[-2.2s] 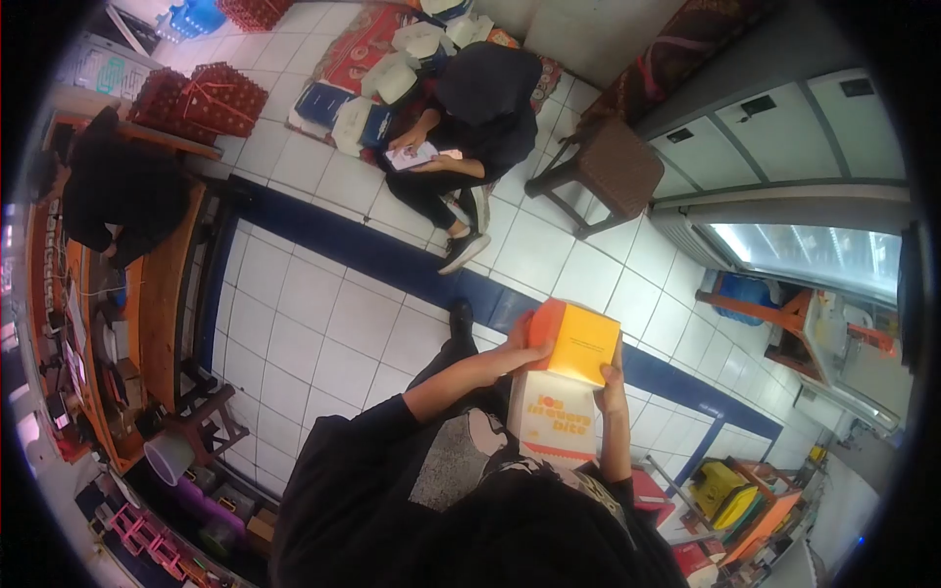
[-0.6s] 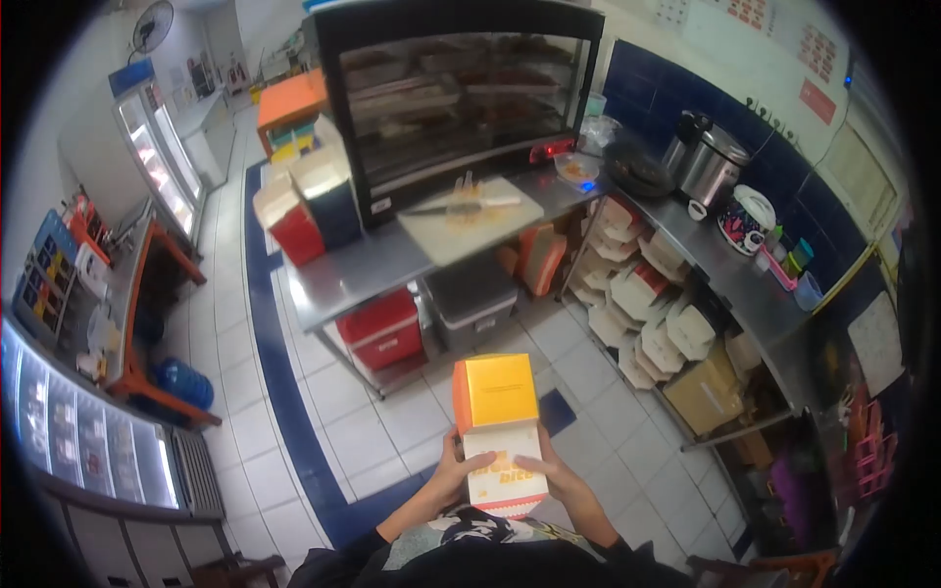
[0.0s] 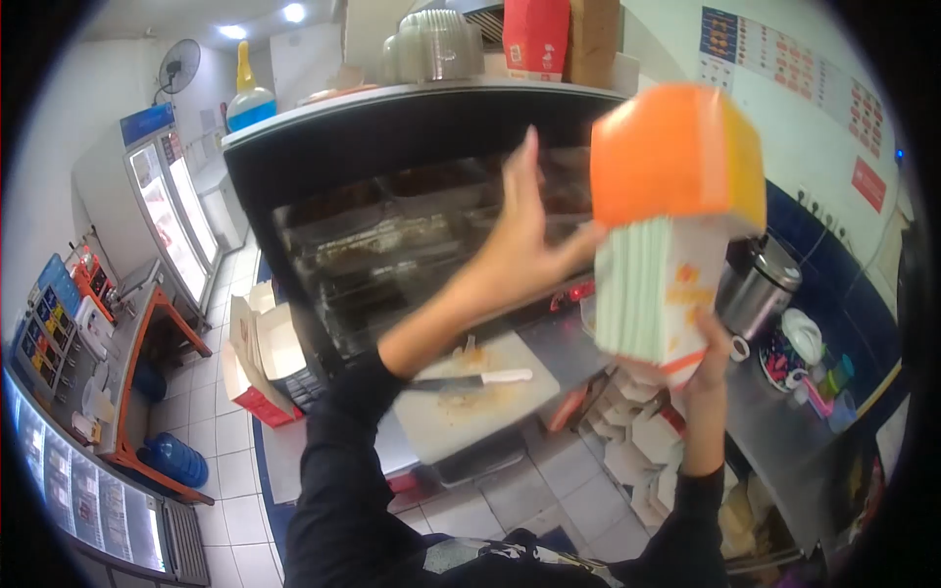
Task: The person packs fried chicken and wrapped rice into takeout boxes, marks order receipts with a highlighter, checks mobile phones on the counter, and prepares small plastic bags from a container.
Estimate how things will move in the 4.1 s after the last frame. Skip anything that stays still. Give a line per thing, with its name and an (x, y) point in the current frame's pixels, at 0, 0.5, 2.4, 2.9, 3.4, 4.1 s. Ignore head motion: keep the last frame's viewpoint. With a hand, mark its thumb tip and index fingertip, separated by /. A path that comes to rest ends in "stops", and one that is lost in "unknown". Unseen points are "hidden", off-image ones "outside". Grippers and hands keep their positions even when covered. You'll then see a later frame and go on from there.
stack of orange and white takeout boxes: (673, 228) (556, 46) hidden hidden (500, 70) hidden
left hand: (593, 239)/(533, 142) (481, 41)/(450, 17) unknown
right hand: (696, 312)/(673, 289) (621, 39)/(585, 46) unknown

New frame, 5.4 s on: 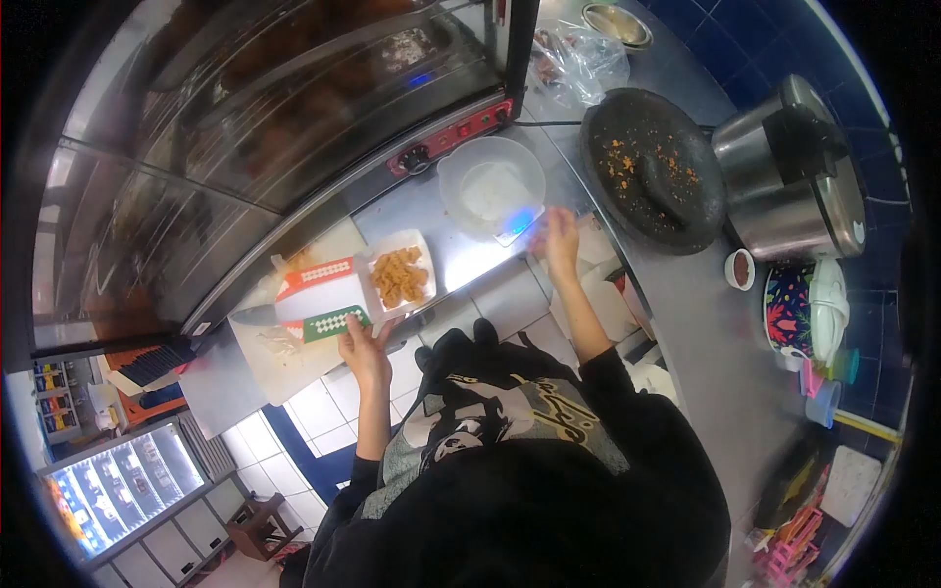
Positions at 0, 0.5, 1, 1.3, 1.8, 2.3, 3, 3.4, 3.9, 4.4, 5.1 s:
orange, white and green takeout box: (357, 288) (351, 300) (392, 336) (378, 354) (410, 357) (512, 369) (584, 371) stops
portion of fried chicken pieces: (398, 276) (394, 289) (411, 369) (366, 381) (410, 388) (527, 406) (609, 387) stops
white paper receipt: hidden hidden hidden hidden hidden hidden hidden outside outside outside (697, 564)
left hand: (348, 316)/(354, 309) (339, 331)/(346, 324) (357, 338)/(371, 335) (350, 350)/(366, 352) (392, 340)/(411, 353) (496, 364)/(513, 377) (493, 420)/(497, 421) (545, 472)/(554, 466) (661, 572)/(665, 565) outside (704, 579)/(719, 567)
right hand: (540, 211)/(545, 209) (511, 235)/(538, 232) (463, 379)/(447, 357) (392, 426)/(397, 402) (316, 465)/(334, 468) (317, 401)/(328, 399) (364, 470)/(377, 466) (512, 528)/(520, 527) outside outside (705, 576)/(716, 566)

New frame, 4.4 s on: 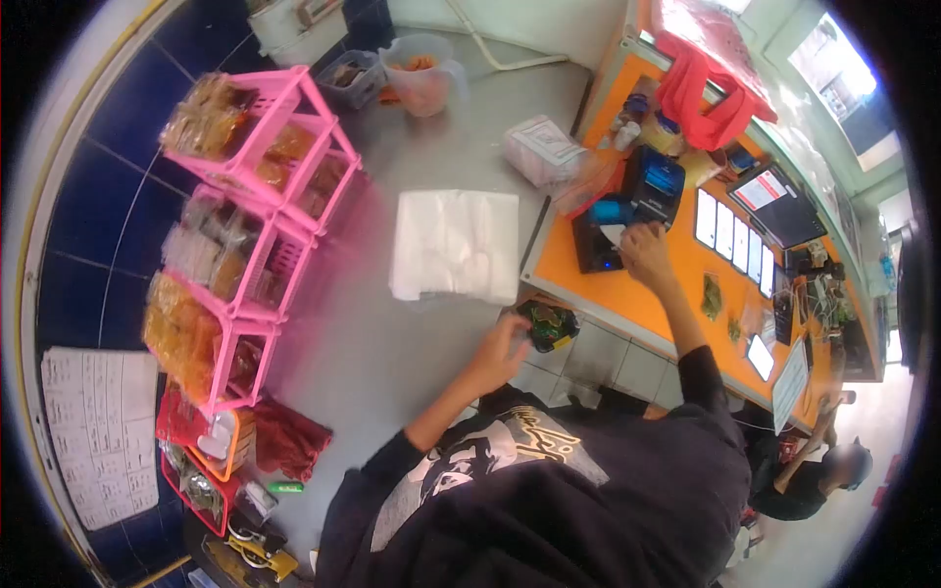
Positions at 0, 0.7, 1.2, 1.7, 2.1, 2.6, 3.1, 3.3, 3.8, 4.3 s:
white paper receipt: (613, 234) (452, 407) (360, 524) (323, 529) (316, 527) stops
green highlighter: (287, 487) (287, 487) (287, 487) (346, 484) (332, 504) (338, 489) (345, 505) (346, 506) (346, 514) (334, 520)
left hand: (526, 345)/(525, 324) (448, 436)/(428, 406) (380, 544)/(358, 540) (340, 532)/(311, 535) (338, 531)/(319, 532) (347, 532)/(316, 542) stops
right hand: (626, 250)/(623, 242) (449, 423)/(429, 410) (296, 518)/(277, 512) (331, 509)/(332, 504) (313, 536)/(318, 527) (325, 519)/(322, 511) (336, 534)/(333, 526) (337, 533)/(335, 526) (338, 535)/(337, 530) (323, 548)/(309, 525)

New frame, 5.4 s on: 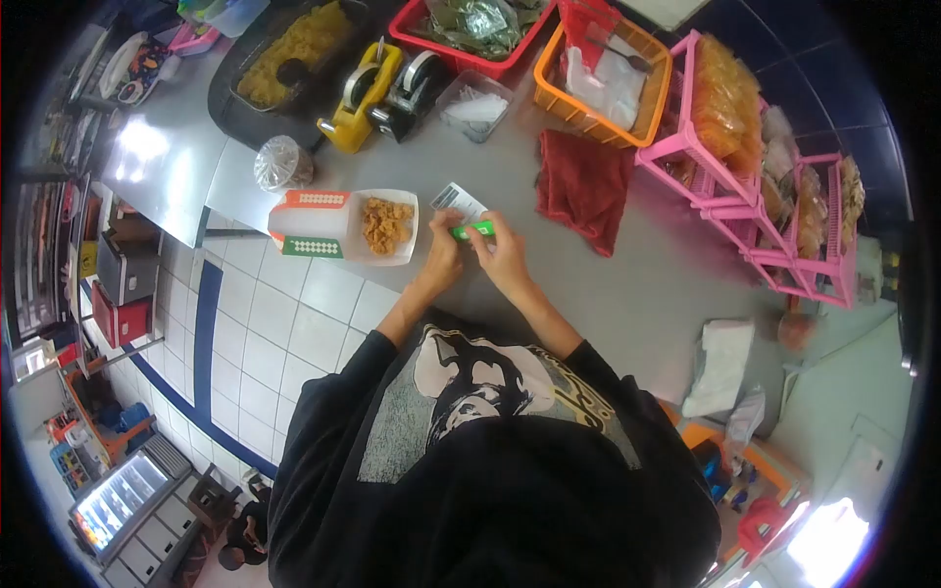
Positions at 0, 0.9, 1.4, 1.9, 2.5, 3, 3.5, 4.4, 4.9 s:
orange, white and green takeout box: (346, 225) (346, 225) (350, 224) (408, 255) (411, 249) (418, 256) (349, 270) (263, 260) (310, 286)
portion of fried chicken pieces: (387, 225) (387, 225) (389, 220) (416, 240) hidden hidden hidden hidden hidden
white paper receipt: (457, 206) (482, 176) stops
green highlighter: (473, 229) (531, 227) stops
left hand: (465, 238)/(451, 214) (484, 184)/(460, 160) (263, 270)/(283, 245) (365, 279)/(357, 262) (391, 230)/(383, 217) (394, 243)/(378, 234) (309, 237)/(315, 225) (229, 256)/(218, 227) (261, 285)/(257, 253)
right hand: (472, 229)/(483, 222) (482, 154)/(482, 143) (335, 264)/(323, 232) (419, 291)/(432, 267) (420, 260)/(431, 220) (418, 240)/(425, 222) (365, 187)/(364, 179) (328, 155)/(329, 158) (303, 254)/(303, 227)

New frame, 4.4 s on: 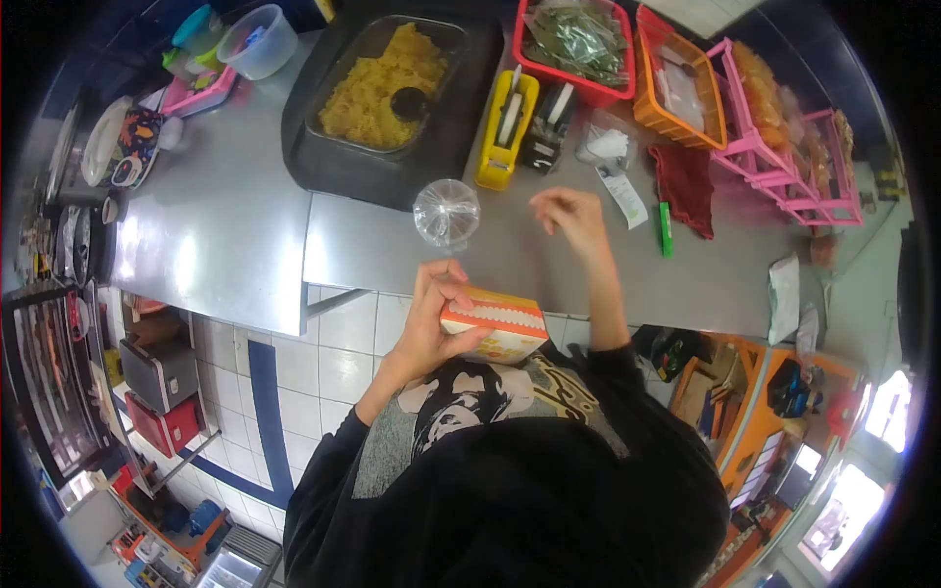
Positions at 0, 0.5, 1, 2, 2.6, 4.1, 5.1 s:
orange, white and green takeout box: (496, 323) (570, 334) (540, 266) (552, 232) (557, 238) (552, 235) (551, 251)
white paper receipt: (622, 196) (622, 196) (616, 193) (550, 237) (550, 233) (546, 233) (555, 245)
left hand: (487, 332)/(466, 302) (570, 349)/(568, 317) (533, 254)/(528, 252) (555, 258)/(535, 222) (561, 257)/(542, 220) (562, 263)/(536, 225) (533, 290)/(530, 255)
right hand: (546, 198)/(544, 200) (582, 304)/(565, 278) (632, 188)/(650, 181) (553, 137)/(550, 143) (543, 167)/(548, 170) (540, 165)/(545, 169) (552, 244)/(555, 198)

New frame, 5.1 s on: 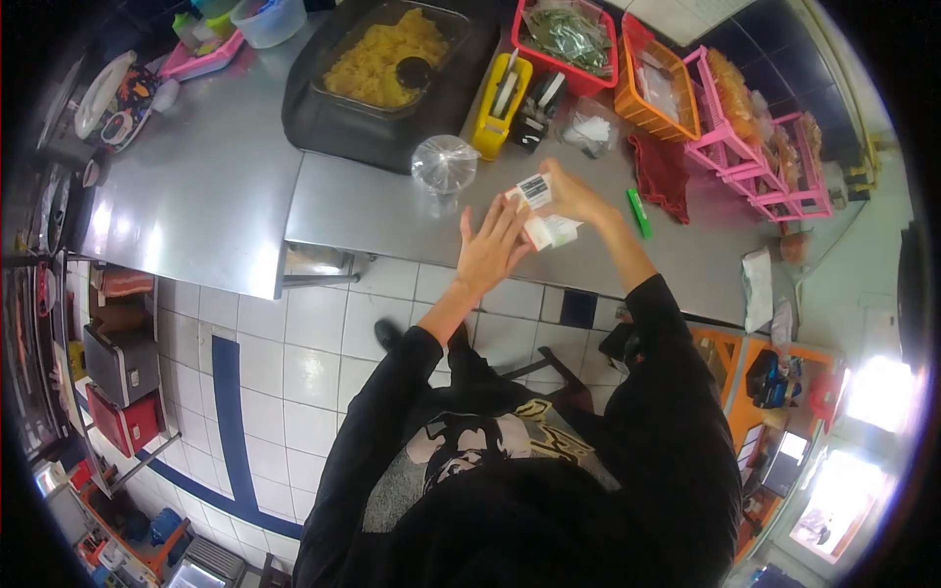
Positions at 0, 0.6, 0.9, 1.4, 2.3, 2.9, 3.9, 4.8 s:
red takeout box with white interior: hidden hidden hidden hidden (76, 488) (77, 336) (73, 223) (73, 223)
left hand: (525, 245)/(523, 208) (244, 478)/(244, 477) (233, 528)/(236, 530) (175, 499)/(178, 501) unknown
right hand: (541, 208)/(544, 164) (347, 383)/(348, 379) (227, 367)/(226, 367) (83, 459)/(83, 461) unknown

